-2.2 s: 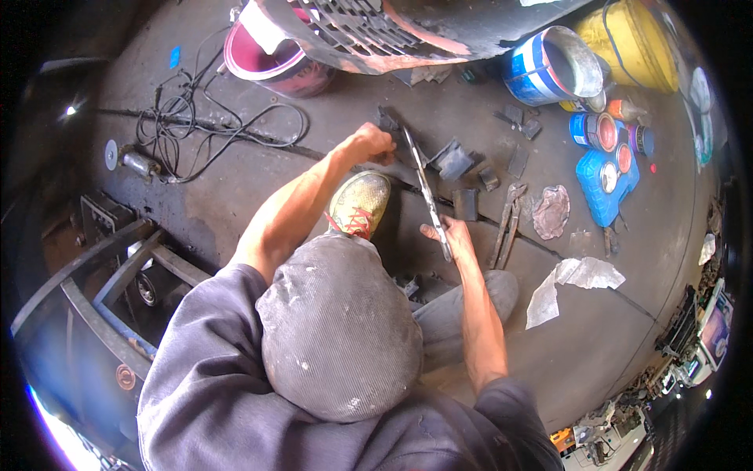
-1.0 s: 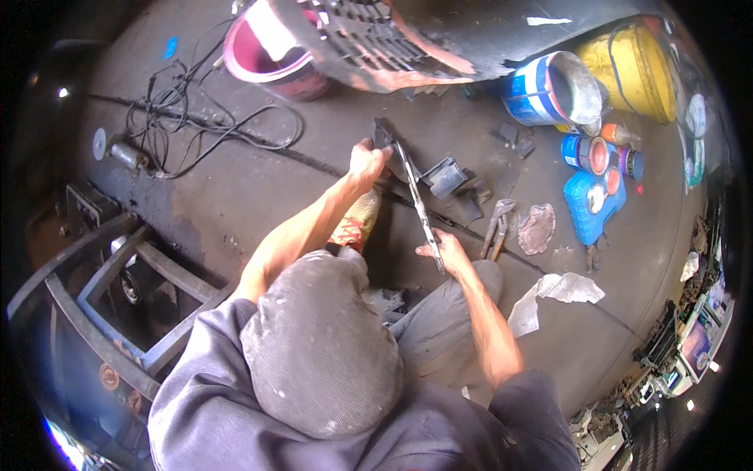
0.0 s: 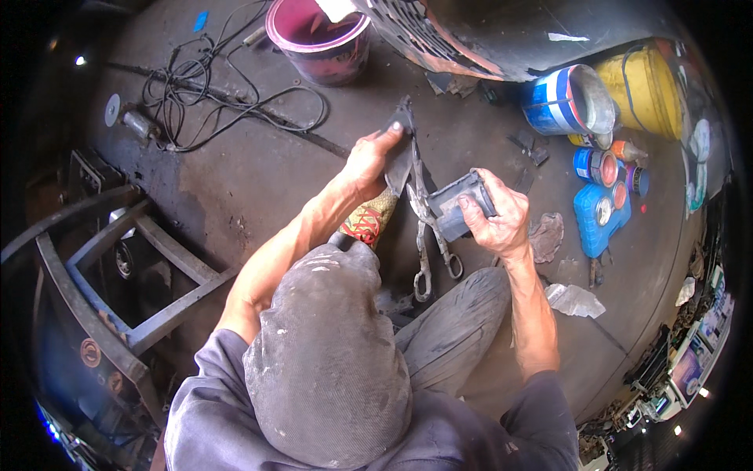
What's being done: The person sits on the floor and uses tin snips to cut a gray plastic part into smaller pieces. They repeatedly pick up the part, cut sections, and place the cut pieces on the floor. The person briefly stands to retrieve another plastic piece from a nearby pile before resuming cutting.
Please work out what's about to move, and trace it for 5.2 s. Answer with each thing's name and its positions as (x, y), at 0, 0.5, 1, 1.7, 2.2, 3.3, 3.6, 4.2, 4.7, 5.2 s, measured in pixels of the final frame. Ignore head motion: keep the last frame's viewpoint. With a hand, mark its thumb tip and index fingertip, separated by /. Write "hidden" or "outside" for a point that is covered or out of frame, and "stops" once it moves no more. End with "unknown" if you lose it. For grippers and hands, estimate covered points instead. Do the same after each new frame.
metal tin snips: (421, 210) (421, 210) (421, 210) (421, 210) (421, 210) (430, 198) (435, 194) (421, 208) (420, 203) (423, 198)
flat angular gray plastic part: (400, 141) (392, 138) (406, 186) (407, 140) (385, 137) (415, 127) (417, 131) (383, 106) (400, 102) (399, 106)
boxy molded gray plastic piece: (460, 205) (432, 196) (469, 216) (529, 220) (530, 202) stops
left hand: (400, 131)/(410, 138) (401, 139)/(407, 158) (411, 220)/(394, 219) (407, 160)/(409, 165) (384, 162)/(382, 164) (416, 145)/(414, 147) (417, 152)/(417, 156) (369, 113)/(351, 95) (397, 102)/(377, 94) (383, 127)/(390, 118)
right hand: (462, 197)/(477, 172) (442, 175)/(452, 154) (469, 186)/(459, 178) (541, 215)/(551, 210) (423, 274)/(458, 238) (431, 252)/(423, 237) (429, 243)/(420, 228) (412, 265)/(414, 255) (417, 255)/(413, 246) (423, 251)/(416, 236)

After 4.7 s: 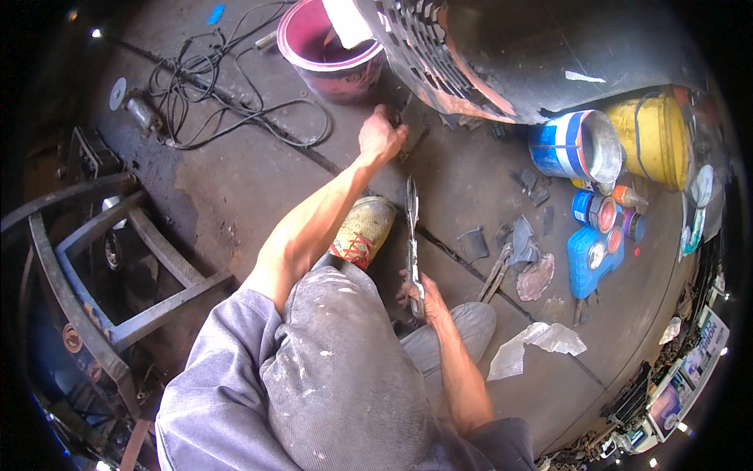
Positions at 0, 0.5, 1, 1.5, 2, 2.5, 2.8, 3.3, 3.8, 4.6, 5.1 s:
metal tin snips: (413, 241) (415, 239) (416, 238) (414, 234) (416, 229) (416, 228) (414, 228) (414, 233) (405, 234) (400, 230) (400, 230)
flat angular gray plastic part: (407, 127) (405, 134) (399, 157) (398, 159) (404, 159) (403, 161) (401, 162) (406, 160) (377, 152) (337, 191) (348, 183)
left hand: (404, 127)/(384, 116) (386, 154)/(394, 146) (390, 160)/(383, 145) (390, 163)/(382, 147) (398, 160)/(387, 144) (394, 161)/(384, 144) (398, 161)/(389, 144) (397, 161)/(389, 147) (372, 147)/(367, 141) (339, 195)/(339, 191) (346, 186)/(345, 177)
right hand: (405, 284)/(402, 273) (411, 281)/(406, 263) (413, 281)/(406, 267) (408, 275)/(406, 271) (411, 274)/(411, 255) (398, 273)/(407, 259) (398, 276)/(409, 251) (400, 274)/(406, 255) (392, 280)/(404, 259) (452, 255)/(473, 240) (472, 246)/(472, 235)

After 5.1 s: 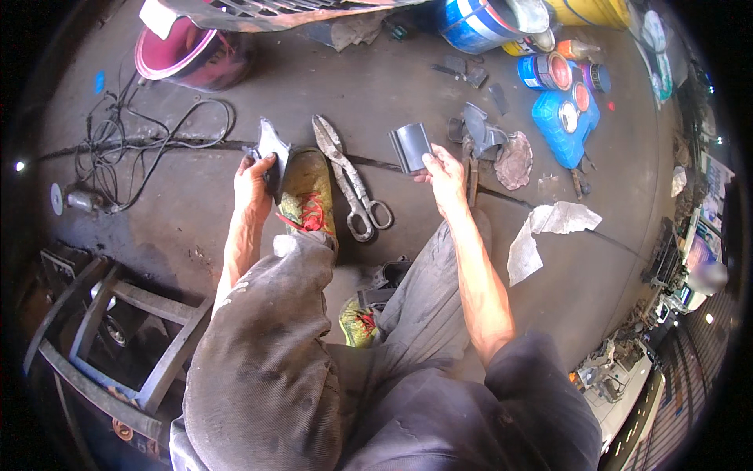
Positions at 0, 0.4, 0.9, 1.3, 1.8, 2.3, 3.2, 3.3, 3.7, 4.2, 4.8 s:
metal tin snips: (346, 174) (346, 174) (346, 174) (343, 174) (360, 186) (361, 191) (361, 182) (360, 182) (357, 179) (352, 167) (350, 168)
flat angular gray plastic part: (273, 153) (283, 152) (281, 153) (285, 157) (277, 112) (282, 124) (304, 130) (301, 132) (293, 117) (307, 123) (305, 129)
small curved rectangular gray plastic piece: (411, 148) (405, 150) (425, 124) stops
left hand: (271, 157)/(269, 149) (276, 159)/(272, 148) (271, 158)/(269, 150) (281, 159)/(268, 148) (264, 117)/(276, 114) (274, 130)/(282, 125) (293, 118)/(280, 122) (296, 126)/(288, 127) (285, 130)/(277, 115) (305, 140)/(296, 124) (301, 138)/(294, 129)
right hand: (426, 154)/(423, 144) (417, 159)/(414, 148) (411, 175)/(421, 163) (363, 231)/(376, 191) (383, 242)/(379, 227) (392, 234)/(384, 222) (378, 230)/(384, 199) (375, 233)/(383, 200) (382, 228)/(381, 197) (374, 222)/(381, 193) (371, 221)/(370, 202)

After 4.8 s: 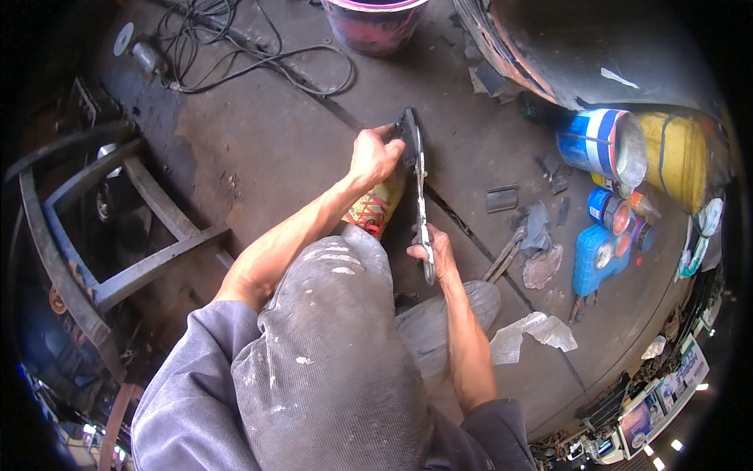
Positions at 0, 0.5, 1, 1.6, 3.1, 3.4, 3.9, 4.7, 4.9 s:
metal tin snips: (421, 195) (417, 193) (420, 199) (418, 205) (420, 189) (422, 170) (421, 178) (424, 173) (420, 198)
flat angular gray plastic part: (405, 137) (403, 137) (410, 142) (407, 149) (414, 143) (415, 140) (407, 153) (413, 143) (403, 146)
left hand: (398, 143)/(393, 129) (390, 140)/(387, 127) (403, 149)/(401, 134) (401, 149)/(398, 134) (407, 135)/(398, 131) (406, 125)/(400, 130) (412, 123)/(404, 124) (402, 146)/(407, 132) (392, 148)/(395, 141)
right hand: (409, 250)/(414, 231) (405, 245)/(416, 237) (400, 244)/(411, 251) (408, 247)/(417, 242) (403, 244)/(420, 224) (406, 240)/(417, 228) (407, 241)/(416, 232) (404, 239)/(415, 224) (397, 231)/(412, 213)

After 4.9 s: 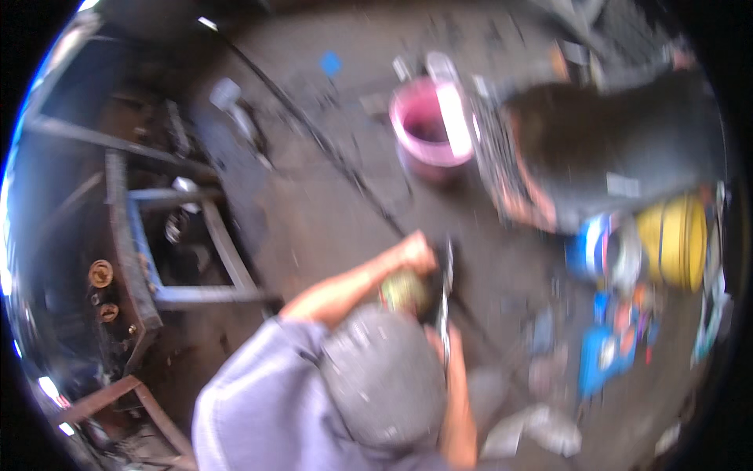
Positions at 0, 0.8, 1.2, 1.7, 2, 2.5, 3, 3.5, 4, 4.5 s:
metal tin snips: (446, 304) (442, 309) (438, 311) (434, 309) (425, 302) (422, 299) (427, 298) (426, 298) (425, 298) (422, 292)
flat angular gray plastic part: (438, 261) (434, 266) (433, 267) (427, 267) (409, 259) (415, 261) (421, 263) (418, 265) (421, 268) (410, 259)
left hand: (429, 262)/(432, 256) (431, 266)/(433, 257) (426, 270)/(428, 256) (427, 266)/(432, 258) (412, 255)/(413, 245) unknown
right hand: (424, 328)/(438, 316) (429, 345)/(434, 337) (426, 344)/(433, 341) (413, 333)/(425, 337) (419, 333)/(422, 335) (419, 335)/(421, 329) (411, 327)/(421, 328) (408, 326)/(417, 333) (411, 331)/(418, 326) (402, 324)/(414, 319)

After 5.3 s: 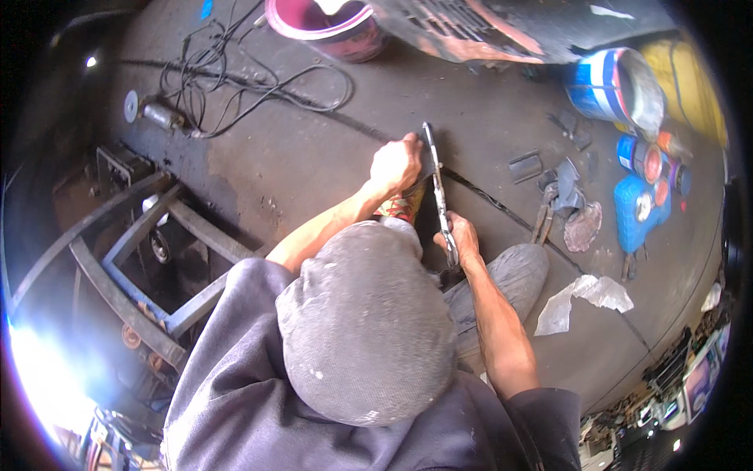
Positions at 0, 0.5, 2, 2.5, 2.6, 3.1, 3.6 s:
metal tin snips: (439, 192) (440, 196) (448, 181) (449, 176) (449, 176) (446, 172) (442, 173)
flat angular gray plastic part: (421, 159) (423, 165) (409, 85) (408, 98) stops
left hand: (419, 147)/(413, 146) (421, 141)/(413, 138) (427, 86)/(385, 96) (427, 115)/(423, 122) (426, 117)/(422, 124) (424, 118)/(424, 124) (422, 119)/(418, 119)
right hand: (438, 239)/(445, 228) (436, 244)/(444, 221) (440, 227)/(445, 210) (442, 221)/(445, 208) (442, 219)/(443, 208) (441, 230)/(440, 206) (431, 222)/(435, 207)

